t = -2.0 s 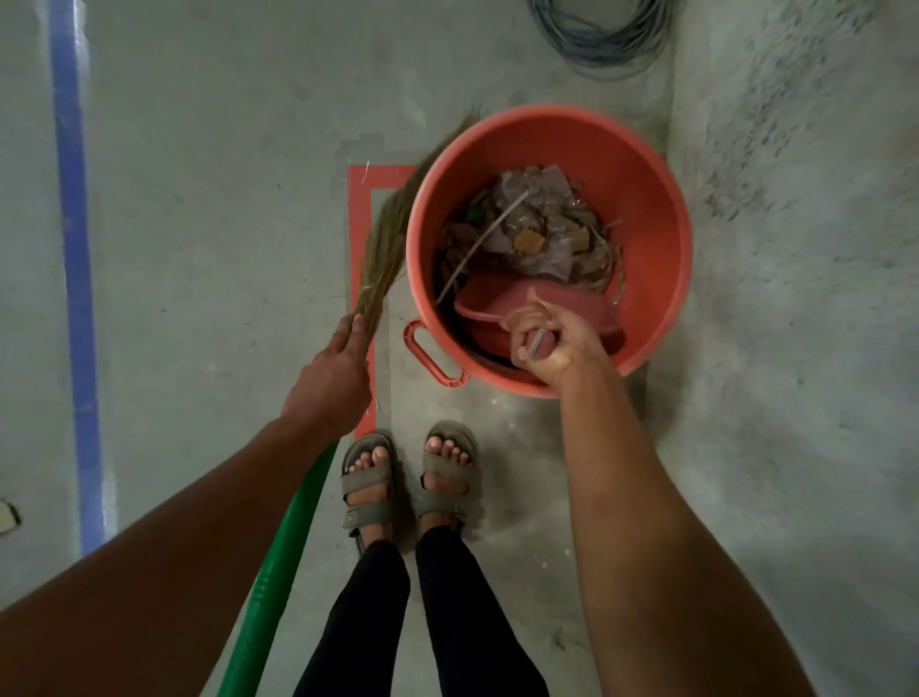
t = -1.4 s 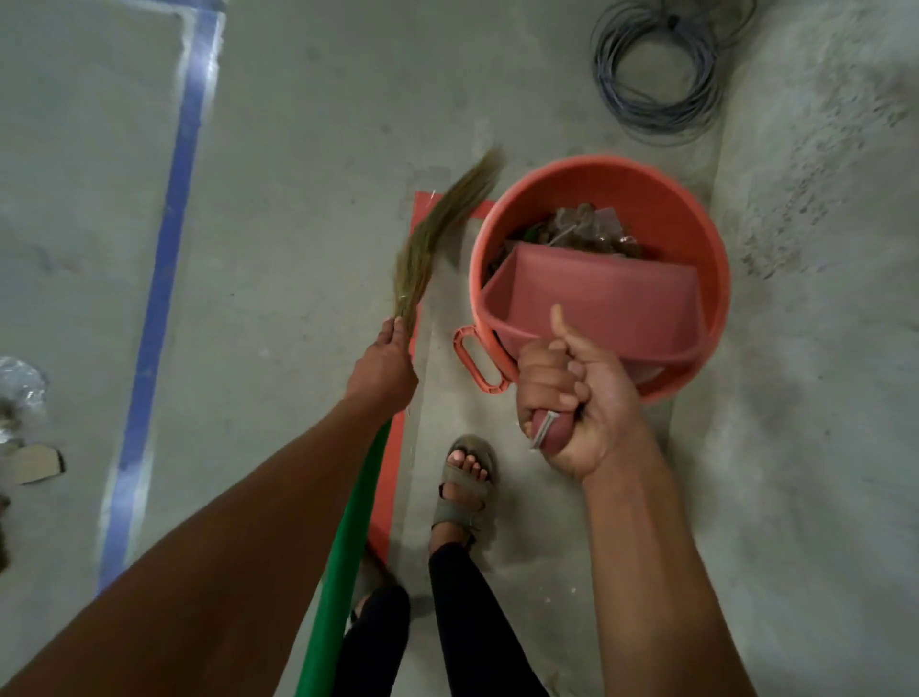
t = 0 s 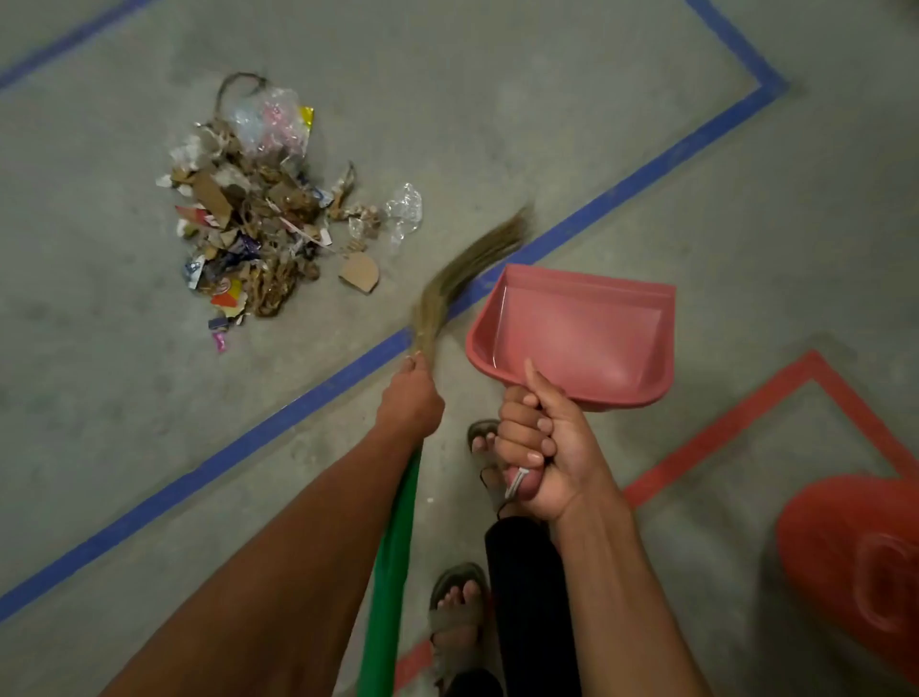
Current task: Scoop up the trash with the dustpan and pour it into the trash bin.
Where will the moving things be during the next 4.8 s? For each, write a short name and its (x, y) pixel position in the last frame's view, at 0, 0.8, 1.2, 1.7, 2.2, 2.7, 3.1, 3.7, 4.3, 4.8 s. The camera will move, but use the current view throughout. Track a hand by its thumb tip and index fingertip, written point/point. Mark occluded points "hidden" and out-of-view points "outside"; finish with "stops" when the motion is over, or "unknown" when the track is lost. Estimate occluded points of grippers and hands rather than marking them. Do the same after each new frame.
grass broom with green handle: (419, 362) (346, 282) (329, 319) (313, 324) (202, 282) (185, 257) (219, 210) (264, 247) (285, 260) (265, 260)
pink plastic dustpan: (574, 338) (444, 214) (417, 234) (355, 217) (303, 268) (295, 297) (311, 251) (325, 245) (318, 235) (319, 255)
pile of paper and plastic scraps: (258, 216) (258, 216) (258, 216) (258, 216) (258, 216) (258, 216) (258, 216) (274, 221) (279, 227) (268, 221)
rounded cardboard piece: (359, 272) (359, 272) (345, 267) (326, 262) (286, 246) (286, 246) (286, 218) (311, 221) (312, 226) (311, 239)
clear wrapper with pink and yellow print: (284, 124) (284, 124) (284, 124) (284, 124) (284, 124) (284, 124) (284, 124) (336, 153) (334, 152) (328, 153)
left hand: (422, 391)/(416, 358) (357, 298)/(340, 273) (335, 353)/(324, 323) (313, 370)/(306, 330) (209, 315)/(191, 279) (190, 280)/(169, 248) (224, 223)/(203, 197) (265, 275)/(253, 246) (283, 291)/(273, 262) (262, 288)/(253, 256)
right hand: (524, 363)/(530, 402) (411, 264)/(434, 288) (386, 292)/(408, 306) (333, 279)/(354, 289) (291, 311)/(311, 323) (287, 320)/(299, 330) (313, 275)/(328, 283) (321, 270)/(338, 279) (306, 272)/(326, 271) (310, 297)/(326, 295)

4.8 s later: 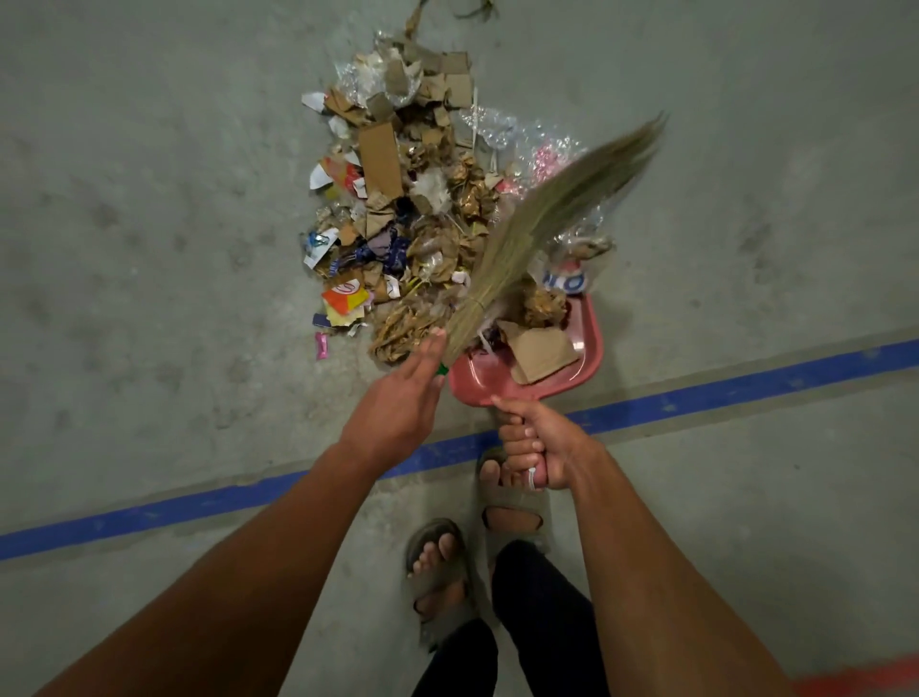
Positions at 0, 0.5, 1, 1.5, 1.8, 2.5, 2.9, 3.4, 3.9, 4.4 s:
grass broom with green handle: (457, 338) (438, 345) (432, 329) (450, 364) (472, 380) hidden hidden hidden hidden hidden
pink plastic dustpan: (526, 352) (515, 349) (514, 347) (522, 357) (558, 383) hidden hidden hidden hidden hidden
pile of paper and plastic scraps: (424, 208) (405, 220) (406, 216) (404, 220) (410, 209) stops
rounded cardboard piece: (543, 352) (530, 344) (527, 346) (535, 360) (583, 397) hidden hidden hidden hidden hidden
clear wrapper with pink and yellow print: (549, 162) (568, 191) (582, 200) (591, 203) (613, 237) stops
left hand: (440, 377)/(442, 326) (427, 388)/(425, 343) (417, 367)/(420, 323) (433, 426)/(440, 372) (429, 474)/(455, 402) unknown
right hand: (492, 403)/(522, 420) (488, 387)/(511, 409) (490, 380)/(511, 403) (482, 403)/(513, 421) (507, 452)/(548, 478) unknown

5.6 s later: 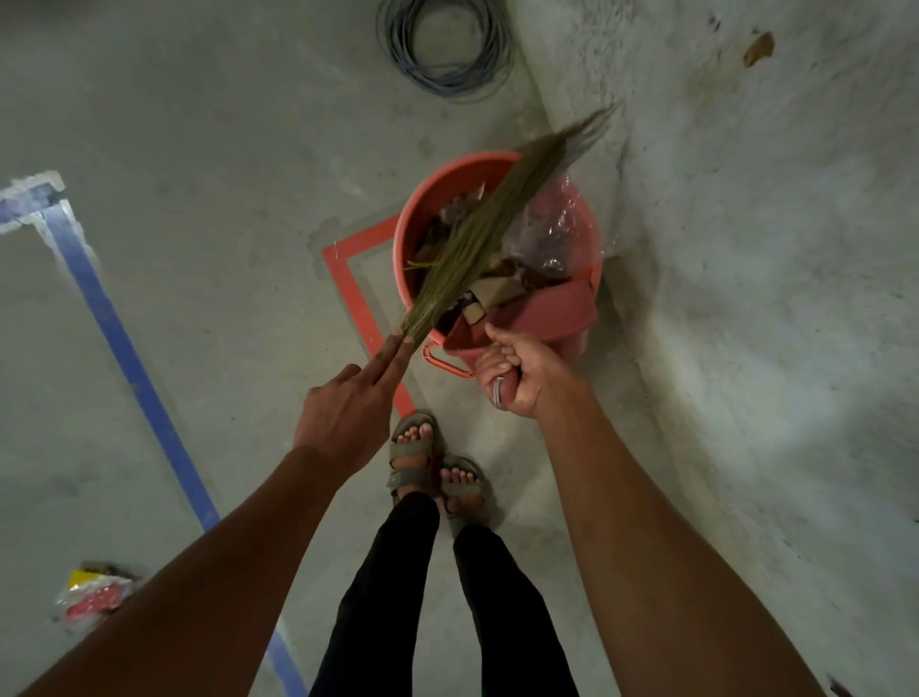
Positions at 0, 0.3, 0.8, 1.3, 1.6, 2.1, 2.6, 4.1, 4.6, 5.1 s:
grass broom with green handle: (419, 322) (388, 337) (375, 354) (378, 312) (373, 297) (385, 266) (378, 271) (367, 316) (348, 419) (280, 504)
pink plastic dustpan: (524, 316) (540, 325) (599, 325) (506, 306) (499, 301) (495, 286) (498, 258) (488, 288) (426, 369) (294, 457)
left hand: (385, 394)/(408, 333) (351, 409)/(375, 345) (349, 414)/(369, 353) (370, 362)/(369, 304) (368, 348)/(360, 295) (383, 293)/(374, 249) (382, 298)/(366, 253) (373, 344)/(355, 305) (358, 437)/(349, 421) (300, 523)/(273, 500)
right hand: (480, 329)/(502, 348) (483, 347)/(508, 366) (512, 352)/(527, 369) (477, 319)/(498, 338) (482, 309)/(498, 328) (474, 288)/(492, 302) (486, 267)/(497, 292) (464, 288)/(480, 313) (392, 402)/(410, 426) (282, 499)/(306, 518)

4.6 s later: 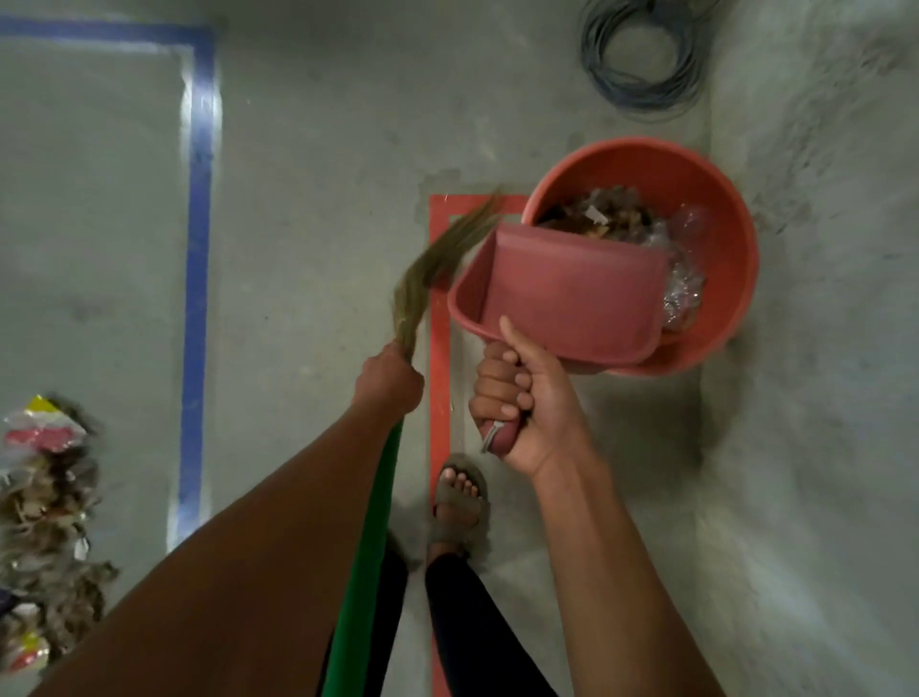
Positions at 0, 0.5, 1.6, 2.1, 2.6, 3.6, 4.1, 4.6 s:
grass broom with green handle: (402, 349) (285, 408) hidden hidden (38, 518) (20, 573) (19, 631) outside
pink plastic dustpan: (563, 297) (356, 334) outside outside outside outside outside outside
pile of paper and plastic scraps: (46, 546) (46, 546) (46, 546) (46, 546) (30, 557) outside outside outside
clear wrapper with pink and yellow print: (43, 427) (43, 427) (43, 427) (43, 427) outside outside outside outside
left hand: (405, 372)/(400, 353) (297, 439)/(279, 402) unknown
right hand: (498, 322)/(510, 357) (313, 382)/(330, 416) outside unknown

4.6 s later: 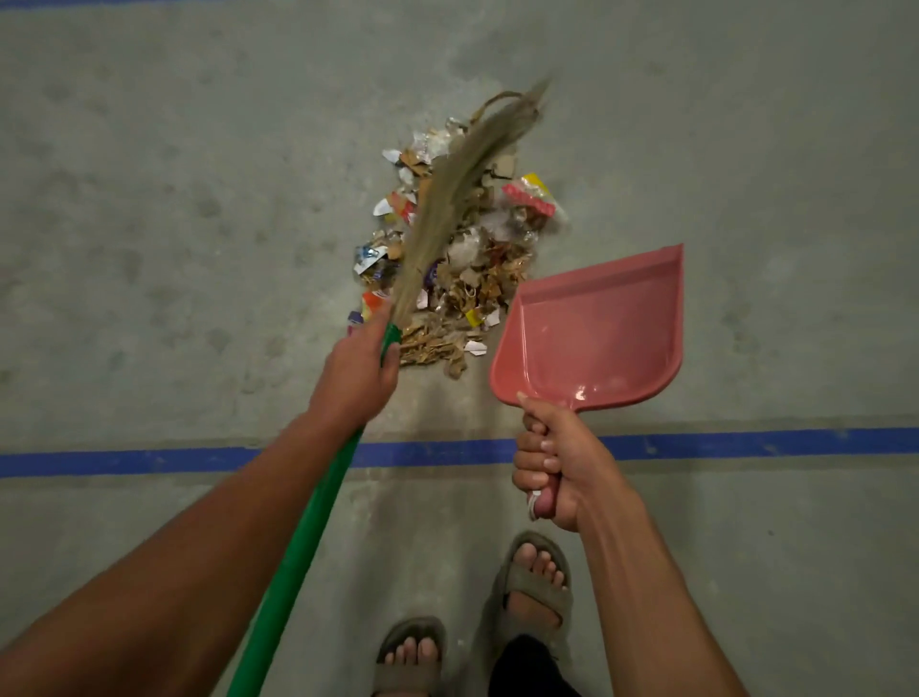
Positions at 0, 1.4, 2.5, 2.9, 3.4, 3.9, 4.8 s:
grass broom with green handle: (399, 313) (365, 262) (330, 370) (340, 389) (365, 425) (364, 324) (382, 336)
pink plastic dustpan: (592, 333) (568, 300) (537, 377) (533, 397) (528, 414) (547, 351) (600, 360)
pile of paper and plastic scraps: (452, 251) (465, 255) (462, 277) (469, 286) (470, 290) (487, 260) (512, 270)
rectangular cardboard piece: hidden (456, 248) (439, 146) (512, 192) stops
orange and yellow carton scrap: (375, 302) (380, 299) (376, 309) (446, 339) stops
left hand: (394, 345)/(387, 294) (359, 306)/(353, 280) (317, 411)/(316, 374) (335, 424)/(326, 379) (356, 465)/(349, 424) (354, 367)/(351, 314) (371, 374)/(367, 336)
right hand: (519, 400)/(542, 427) (509, 371)/(532, 392) (476, 444)/(500, 475) (471, 464)/(491, 496) (464, 478)/(484, 513) (482, 421)/(502, 449) (526, 425)/(548, 457)

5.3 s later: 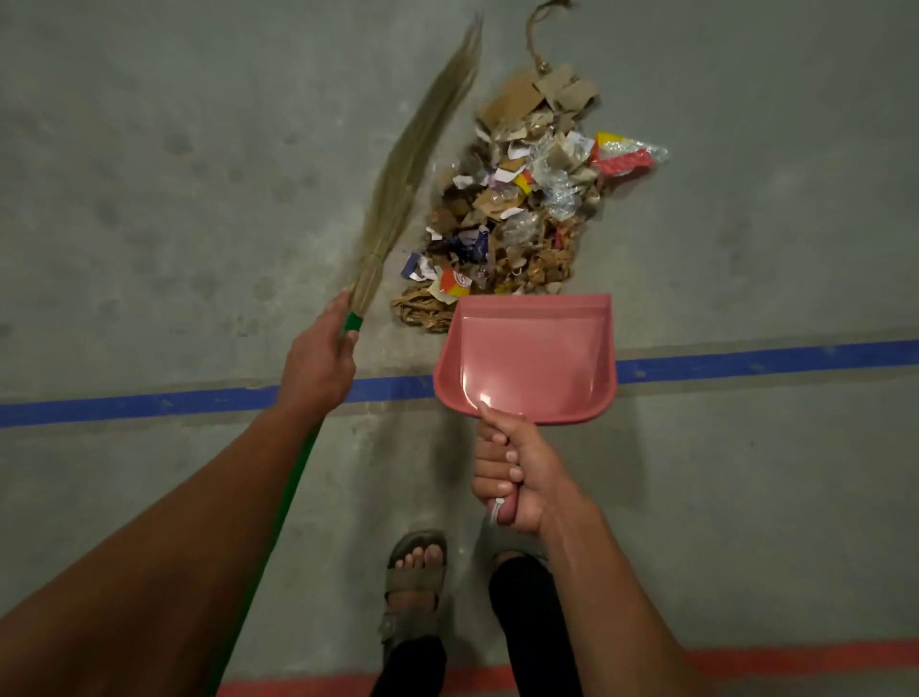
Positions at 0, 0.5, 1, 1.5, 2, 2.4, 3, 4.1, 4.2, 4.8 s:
grass broom with green handle: (360, 299) (367, 283) (361, 271) (404, 228) (453, 258) (470, 232) (452, 266) (528, 383) (542, 429) outside
pink plastic dustpan: (527, 358) (448, 394) (395, 366) (438, 303) (492, 316) (506, 322) (501, 325) (613, 450) (633, 509) outside
pile of paper and plastic scraps: (510, 208) (510, 208) (510, 208) (503, 203) (513, 203) (519, 190) (512, 194) (524, 183) stops
orange and yellow carton scrap: (452, 285) (452, 285) (452, 285) (443, 251) (477, 279) (474, 305) (473, 314) (561, 488) (575, 572) hidden
left hand: (349, 332)/(344, 286) (355, 313)/(353, 269) (342, 298)/(350, 258) (385, 251)/(397, 213) (429, 264)/(454, 241) (444, 238)/(472, 214) (425, 270)/(452, 251) (394, 451)/(498, 387) (390, 499)/(503, 437) outside
right hand: (476, 406)/(501, 439) (409, 433)/(425, 466) (363, 392)/(357, 421) (408, 324)/(403, 350) (467, 344)/(465, 371) (476, 352)/(477, 380) (467, 351)/(469, 378) (488, 548)/(535, 618) (488, 611)/outside outside

